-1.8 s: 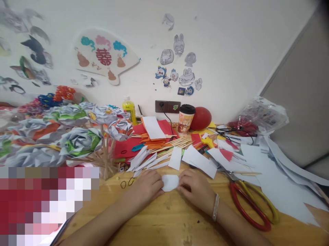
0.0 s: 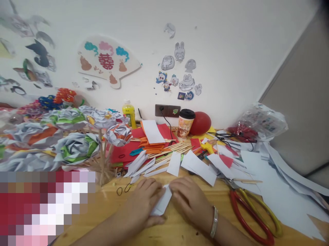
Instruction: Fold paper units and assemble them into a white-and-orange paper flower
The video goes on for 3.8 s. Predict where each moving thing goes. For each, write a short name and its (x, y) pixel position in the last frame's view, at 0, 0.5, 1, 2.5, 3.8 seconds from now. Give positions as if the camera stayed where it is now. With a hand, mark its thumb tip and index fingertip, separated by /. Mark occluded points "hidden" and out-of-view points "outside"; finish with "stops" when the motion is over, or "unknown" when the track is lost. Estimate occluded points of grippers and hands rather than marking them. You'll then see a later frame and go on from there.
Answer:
white folded paper unit: (162, 200) (166, 191) (166, 188) (166, 188) (166, 193)
left hand: (166, 223)/(170, 192) (159, 192)/(157, 196) (158, 189)/(158, 194) unknown
right hand: (174, 194)/(166, 191) (175, 192)/(177, 195) (175, 191)/(175, 194) (171, 190)/(173, 193) (176, 193)/(176, 192)

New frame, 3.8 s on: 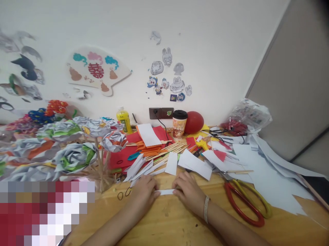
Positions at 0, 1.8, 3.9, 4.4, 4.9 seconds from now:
white folded paper unit: (166, 192) (169, 197) (166, 193) (165, 193) (153, 190)
left hand: (157, 190)/(158, 192) (162, 198)/(161, 202) (158, 195)/(159, 198) (158, 195)/(159, 197) (157, 190)/(157, 194)

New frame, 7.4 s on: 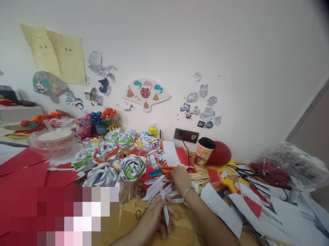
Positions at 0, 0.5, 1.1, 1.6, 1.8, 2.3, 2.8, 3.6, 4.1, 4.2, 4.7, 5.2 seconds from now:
white folded paper unit: (165, 207) (165, 203) (164, 196) (166, 201) (166, 201) (168, 204) (154, 185) (159, 190) (164, 197) (165, 197) (165, 199) (166, 202)
orange folded paper unit: hidden (168, 196) (166, 189) (169, 197) (170, 200) (171, 207) hidden hidden hidden hidden hidden (168, 207)
orange folded paper unit: hidden (177, 222) (179, 224) (181, 240) stops
left hand: (168, 196)/(169, 200) (170, 197)/(172, 196) (171, 200)/(166, 207) (171, 198)/(168, 214) (172, 198)/(167, 214) (173, 200)/(172, 218) (160, 186)/(160, 194) (164, 190)/(164, 199) (168, 196)/(165, 208) (169, 196)/(165, 209) (169, 197)/(169, 208) (171, 200)/(170, 214)
right hand: (173, 173)/(172, 176) (173, 196)/(166, 193) (170, 197)/(166, 200) (171, 195)/(167, 195) (171, 195)/(168, 199) (171, 193)/(166, 196) (173, 202)/(170, 201) (172, 196)/(172, 196) (170, 198)/(168, 200) (170, 198)/(168, 201) (172, 200)/(171, 205) (172, 198)/(170, 198)

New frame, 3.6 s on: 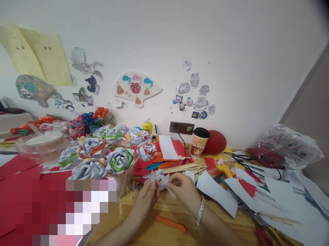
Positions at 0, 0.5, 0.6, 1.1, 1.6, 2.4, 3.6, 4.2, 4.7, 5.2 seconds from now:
white folded paper unit: (153, 182) (159, 187) (159, 187) (160, 189) (161, 192) (158, 200) (148, 181) (157, 189) (158, 190) (158, 197)
orange folded paper unit: hidden hidden hidden hidden (163, 196) (161, 202) hidden (159, 191) (158, 197) (158, 202)
white folded paper unit: (169, 188) (164, 193) (164, 192) (165, 196) (163, 190) hidden hidden hidden hidden hidden
white folded paper unit: hidden hidden hidden hidden hidden hidden (163, 189) (166, 193) (162, 198) (161, 205)
left hand: (158, 181)/(160, 189) (162, 187)/(161, 198) (163, 186)/(161, 198) (163, 187)/(164, 198) (165, 189)/(165, 203) (163, 185)/(163, 194) (150, 173)/(152, 185) (159, 183)/(162, 190) (159, 188)/(158, 182) (163, 186)/(168, 194)
right hand: (168, 186)/(167, 187) (165, 188)/(163, 190) (165, 188)/(163, 191) (167, 189)/(166, 194) (167, 188)/(165, 188) (157, 228)/(155, 174) (173, 187)/(171, 187) (164, 190)/(167, 192) (163, 189)/(161, 195) (164, 190)/(164, 191)

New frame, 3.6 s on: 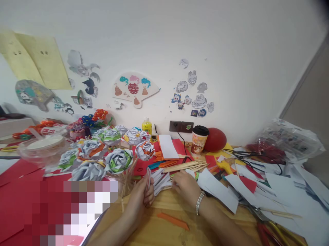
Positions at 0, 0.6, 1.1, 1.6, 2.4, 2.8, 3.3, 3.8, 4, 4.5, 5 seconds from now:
white folded paper unit: (149, 180) (157, 188) (159, 189) (159, 196) (161, 200) (163, 194) (149, 181) (153, 180) (154, 183) (154, 184) (159, 181)
orange folded paper unit: hidden (160, 190) (159, 196) (158, 201) (161, 204) hidden hidden hidden hidden hidden hidden
orange folded paper unit: (173, 221) (173, 221) (173, 221) (173, 221) (173, 221) (173, 221) (173, 221) (173, 221) (173, 221) (166, 200) (169, 190)
white folded paper unit: (164, 188) (167, 192) (162, 197) (162, 203) (163, 201) hidden hidden hidden hidden hidden hidden
left hand: (150, 173)/(153, 184) (160, 182)/(162, 189) (160, 187)/(159, 181) (164, 184)/(168, 193) (166, 190)/(165, 202) (166, 189)/(164, 200) (156, 176)/(157, 182) (156, 192)/(153, 193) (154, 191)/(153, 191) (155, 190)/(156, 190) (163, 186)/(163, 185)
right hand: (174, 186)/(172, 186) (165, 189)/(167, 190) (164, 188)/(161, 194) (165, 189)/(164, 190) (164, 186)/(159, 176) (164, 186)/(160, 178) (172, 185)/(167, 179) (169, 188)/(165, 189) (170, 188)/(169, 188) (174, 204)/(173, 207) (169, 183)/(167, 177)

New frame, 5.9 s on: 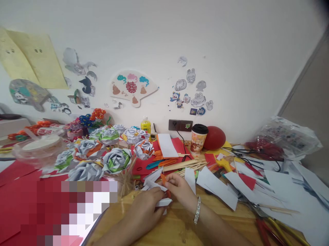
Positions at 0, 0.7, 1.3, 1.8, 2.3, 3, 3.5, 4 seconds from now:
white folded paper unit: (157, 187) (147, 180) (153, 186) (147, 181) (144, 178) (150, 185) (151, 186) (156, 187)
orange folded paper unit: (166, 184) (164, 179) (165, 189) (161, 185) (158, 182) (166, 186) (162, 185) hidden
white folded paper unit: hidden hidden hidden hidden (163, 183) (165, 183) (165, 192) hidden
small white paper scrap: (164, 202) (161, 211) stops
left hand: (162, 206)/(169, 206) (160, 178)/(158, 187) (165, 186)/(159, 195) (160, 178)/(154, 190) (157, 176)/(151, 188) (163, 183)/(154, 194) (162, 184)/(158, 194) (155, 192)/(162, 190)
right hand: (163, 182)/(167, 183) (164, 182)/(166, 181) (166, 184)/(162, 181) (165, 185)/(159, 178) (168, 191)/(168, 192) (168, 181)/(160, 177) (165, 183)/(158, 181) (168, 188)/(163, 186)

